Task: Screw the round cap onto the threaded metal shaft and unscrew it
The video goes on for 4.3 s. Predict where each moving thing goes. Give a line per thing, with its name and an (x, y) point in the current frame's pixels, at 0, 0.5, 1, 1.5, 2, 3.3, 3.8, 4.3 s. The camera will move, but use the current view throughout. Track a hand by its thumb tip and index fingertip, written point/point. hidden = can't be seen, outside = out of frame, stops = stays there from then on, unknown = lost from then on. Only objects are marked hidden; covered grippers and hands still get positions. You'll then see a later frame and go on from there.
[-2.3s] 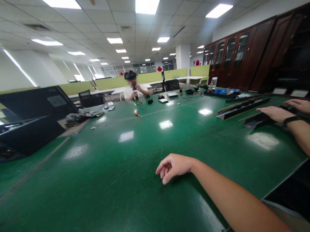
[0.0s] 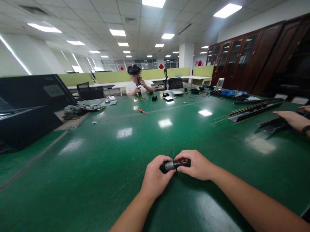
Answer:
left hand: (172, 170)/(173, 164) (172, 171)/(173, 165) (174, 170)/(174, 164) (173, 169)/(173, 164) (173, 169)/(173, 163) (170, 167)/(171, 161) (169, 166)/(169, 160) (168, 165)/(167, 159)
right hand: (180, 169)/(175, 164) (178, 170)/(175, 168) (178, 168)/(176, 168) (178, 167)/(176, 167) (179, 167)/(177, 167) (181, 164)/(179, 164) (181, 162)/(180, 161) (182, 161)/(180, 160)

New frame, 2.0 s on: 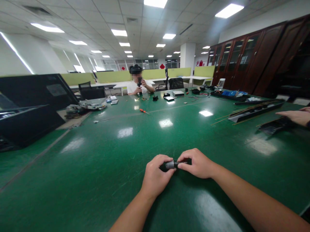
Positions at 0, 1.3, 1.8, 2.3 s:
threaded metal shaft with gray cylindrical body: (170, 165) (169, 163) (168, 162) (166, 161)
left hand: (173, 168)/(173, 162) (171, 166)/(171, 160) (169, 165)/(169, 158) (168, 164)/(168, 157)
right hand: (179, 166)/(177, 166) (181, 163)/(179, 163) (181, 161)/(180, 160) (182, 160)/(181, 159)

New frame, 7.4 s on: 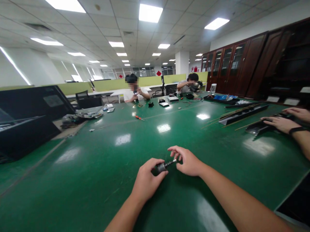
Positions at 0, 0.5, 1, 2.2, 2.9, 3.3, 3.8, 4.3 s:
right hand: (179, 165)/(168, 152) (176, 171)/(168, 165) (171, 170)/(169, 169) stops

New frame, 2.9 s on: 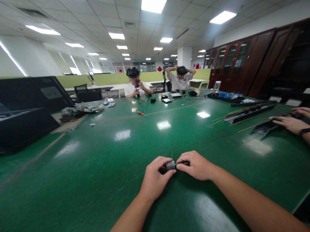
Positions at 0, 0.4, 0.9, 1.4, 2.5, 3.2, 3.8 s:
right hand: (178, 167)/(177, 168) (178, 168)/(177, 167) (178, 166)/(177, 167) (178, 166)/(177, 168) (180, 165)/(179, 167) (181, 163)/(181, 165) (182, 163)/(182, 164)

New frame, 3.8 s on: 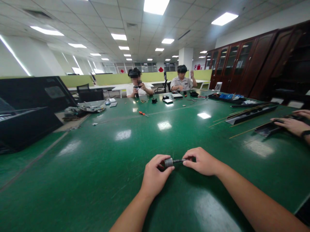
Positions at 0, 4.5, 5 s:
threaded metal shaft with gray cylindrical body: (170, 162) (142, 179) (171, 166)
left hand: (172, 167)/(172, 159) (151, 185)/(143, 173) (174, 171)/(172, 159)
right hand: (184, 163)/(183, 164) (182, 169)/(174, 160) (185, 166)/(178, 158)

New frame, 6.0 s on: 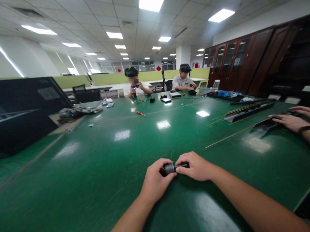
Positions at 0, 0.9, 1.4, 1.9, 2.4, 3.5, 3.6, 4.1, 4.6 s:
left hand: (173, 173)/(173, 165) (173, 173)/(173, 165) (173, 173)/(173, 165) (173, 173)/(172, 165) (173, 171)/(172, 164) (171, 169)/(169, 162) stops
right hand: (177, 171)/(174, 169) (178, 170)/(175, 170) (178, 170)/(176, 170) (179, 169)/(177, 169) (179, 170)/(178, 168) (181, 165)/(180, 165) stops

